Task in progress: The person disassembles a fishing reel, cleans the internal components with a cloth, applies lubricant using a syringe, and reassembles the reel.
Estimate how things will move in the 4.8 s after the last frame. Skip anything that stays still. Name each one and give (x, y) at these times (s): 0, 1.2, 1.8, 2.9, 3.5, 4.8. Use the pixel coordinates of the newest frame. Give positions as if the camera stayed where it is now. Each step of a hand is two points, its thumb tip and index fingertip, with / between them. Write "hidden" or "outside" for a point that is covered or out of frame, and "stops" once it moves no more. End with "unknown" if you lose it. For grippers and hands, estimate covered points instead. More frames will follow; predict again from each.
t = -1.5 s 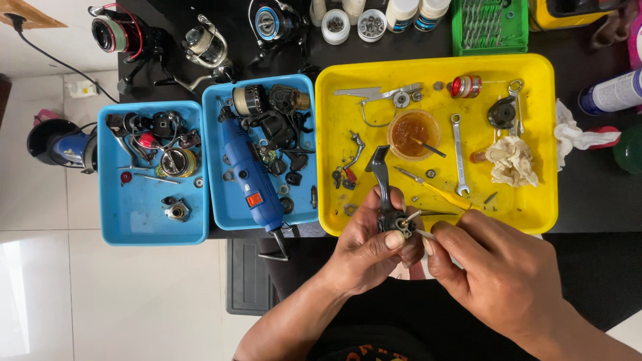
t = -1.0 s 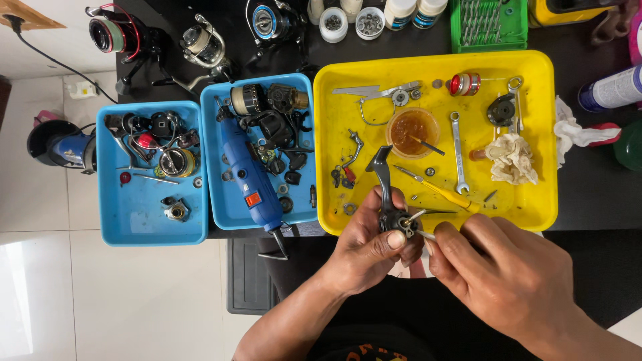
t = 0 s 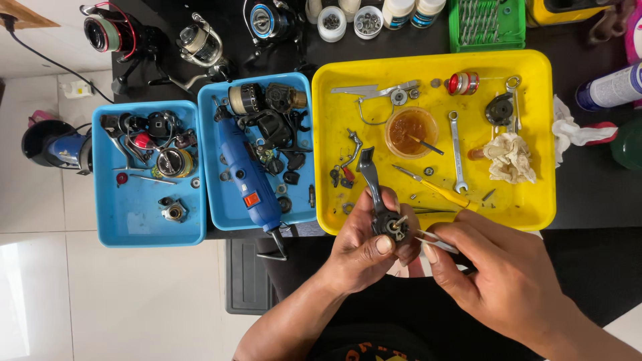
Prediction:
dark fishing reel body: (387, 219) (391, 220) (392, 222) (396, 222) (403, 222) (406, 239)
small black-handled pliers: (439, 244) (429, 240) (430, 242) (432, 244) (438, 244) (445, 259)
left hand: (390, 242)/(396, 211) (393, 245)/(403, 216) (397, 249)/(405, 217) (398, 245)/(408, 219) (412, 239)/(410, 223) (423, 272)/(418, 237)
right hand: (431, 251)/(433, 238) (430, 248)/(436, 249) (433, 249)/(439, 250) (434, 249)/(445, 251) (459, 231)/(478, 244) (451, 271)/(445, 270)

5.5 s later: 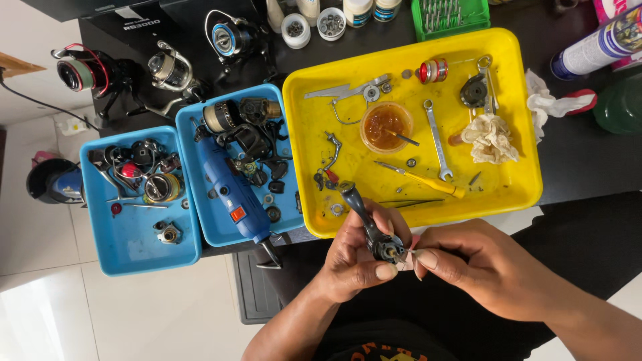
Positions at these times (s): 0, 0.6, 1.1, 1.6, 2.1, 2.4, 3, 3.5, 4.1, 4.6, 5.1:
dark fishing reel body: (380, 242) (385, 239) (384, 238) (378, 229) (377, 234) (378, 235) (361, 222) (372, 220) (388, 226) (378, 227) (384, 227)
small black-handled pliers: (416, 252) (413, 255) (411, 253) (436, 239) (426, 246) (414, 245) (428, 240) (434, 229) (426, 244) (408, 243) (416, 243)
left hand: (390, 271)/(388, 235) (403, 265)/(393, 233) (400, 264)/(390, 234) (386, 255)/(387, 222) (385, 262)/(385, 225) (387, 263)/(385, 230) (358, 245)/(371, 220) (369, 237)/(378, 212) (390, 249)/(394, 222) (400, 252)/(384, 226) (403, 250)/(394, 222)
right hand: (422, 257)/(424, 283) (425, 253)/(430, 293) (421, 255)/(427, 292) (425, 254)/(416, 237) (418, 258)/(413, 248) (415, 256)/(415, 255) (417, 249)/(417, 240) (425, 237)/(419, 223) (415, 251)/(419, 261) (409, 247)/(418, 268) (413, 249)/(416, 250)

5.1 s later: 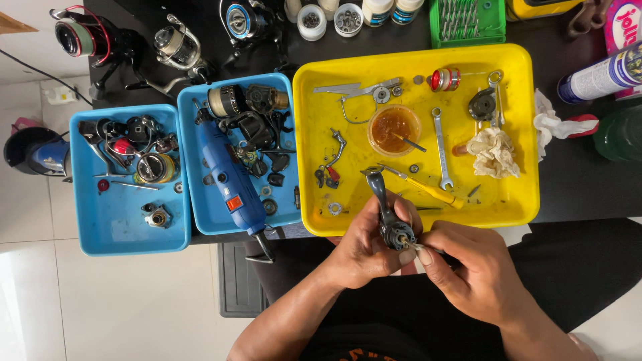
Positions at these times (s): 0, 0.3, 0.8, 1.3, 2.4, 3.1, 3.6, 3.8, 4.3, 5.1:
small black-handled pliers: (422, 248) (425, 249) (421, 250) (439, 242) (437, 239) (438, 240) (433, 236) (433, 235) (453, 240) (448, 244)
left hand: (412, 253)/(403, 224) (416, 256)/(406, 227) (413, 254)/(401, 227) (416, 248)/(406, 222) (415, 249)/(406, 220) (412, 250)/(407, 221) (416, 250)/(406, 216) (419, 251)/(407, 215) (404, 262)/(401, 221) (418, 265)/(409, 232)
right hand: (421, 253)/(421, 254) (427, 254)/(424, 254) (426, 251)/(425, 259) (434, 248)/(445, 240) (430, 240)/(441, 234) (431, 245)/(444, 235) (434, 241)/(446, 232) (442, 235)/(450, 235) (431, 255)/(441, 244) (418, 261)/(428, 255)

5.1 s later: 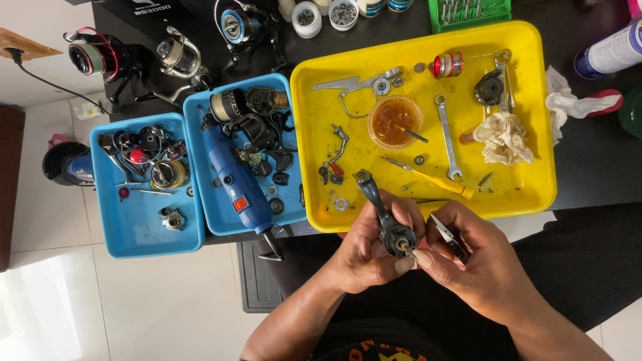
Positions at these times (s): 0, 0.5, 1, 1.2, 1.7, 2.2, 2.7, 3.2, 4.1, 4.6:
dark fishing reel body: (394, 233) (389, 232) (355, 216) (341, 217) (326, 212) (339, 217) (383, 218) (400, 213) (385, 222) (388, 224)
small black-handled pliers: (450, 239) (444, 238) (502, 187) (480, 178) (476, 170) stops
small metal sleeve: (405, 188) (405, 188) (405, 188) (405, 188) (405, 188) (421, 202) (440, 221) (456, 222) (451, 228) (447, 246)
left hand: (413, 261)/(403, 228) (402, 257)/(397, 227) (371, 241)/(363, 211) (349, 239)/(348, 214) (334, 237)/(334, 208) (345, 243)/(350, 206) (387, 247)/(393, 211) (435, 234)/(412, 203) (418, 246)/(389, 217) (424, 245)/(392, 216)
right hand: (419, 257)/(430, 250) (410, 253)/(433, 249) (491, 188)/(496, 172) (468, 176)/(480, 162) (417, 189)/(412, 188) (408, 191)/(411, 187) (442, 229)/(440, 215) (460, 224)/(457, 214) (456, 237)/(456, 225) (452, 257)/(451, 240)

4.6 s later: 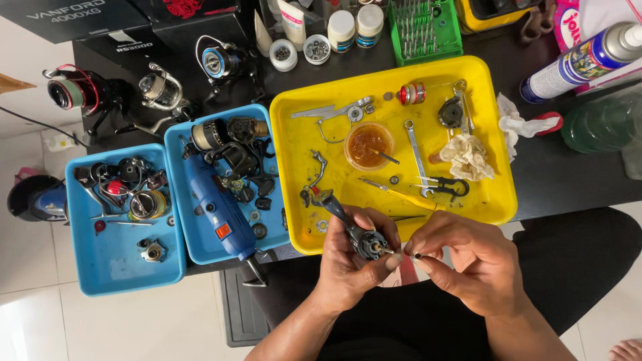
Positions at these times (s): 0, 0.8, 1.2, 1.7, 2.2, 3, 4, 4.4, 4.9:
dark fishing reel body: (364, 239) (364, 236) (364, 238) (372, 242) (370, 242) (369, 242) (374, 246) stops
small metal sleeve: (417, 256) (403, 251) (400, 262) (401, 259) (404, 261) (394, 256) stops
left hand: (398, 257)/(367, 231) (398, 258)/(368, 229) (395, 262)/(368, 231) (401, 268)/(378, 234) (401, 265)/(375, 232) (397, 265)/(375, 235) (391, 259)/(382, 225) stops
right hand: (423, 266)/(421, 250) (409, 257)/(405, 246) (405, 269)/(400, 251) (413, 261)/(403, 251) (411, 263)/(408, 252) (402, 257)/(400, 246) (398, 255)/(400, 248) stops

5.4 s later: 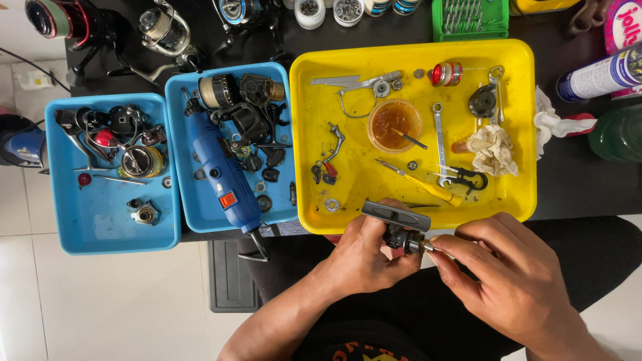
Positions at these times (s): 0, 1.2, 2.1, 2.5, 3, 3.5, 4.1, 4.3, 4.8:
dark fishing reel body: (401, 237) (398, 230) (396, 223) (395, 224) (397, 227) (390, 216) (365, 202) (360, 198) (338, 190)
small metal sleeve: (429, 247) (430, 246) (420, 237) (417, 237) (421, 235) hidden hidden hidden hidden
left hand: (416, 249)/(413, 219) (423, 253)/(406, 223) (422, 253)/(407, 217) (423, 258)/(402, 218) (421, 252)/(404, 219) (407, 243)/(397, 211) (368, 227)/(375, 196) (360, 222)/(369, 195) (352, 213)/(345, 182)
right hand: (435, 250)/(438, 241) (437, 247)/(438, 239) (431, 242)/(427, 233) (424, 240)/(427, 233) (426, 237)/(428, 234) (418, 246)/(424, 212) (446, 201)/(449, 190) (449, 196)/(450, 185) (498, 167)/(500, 163)

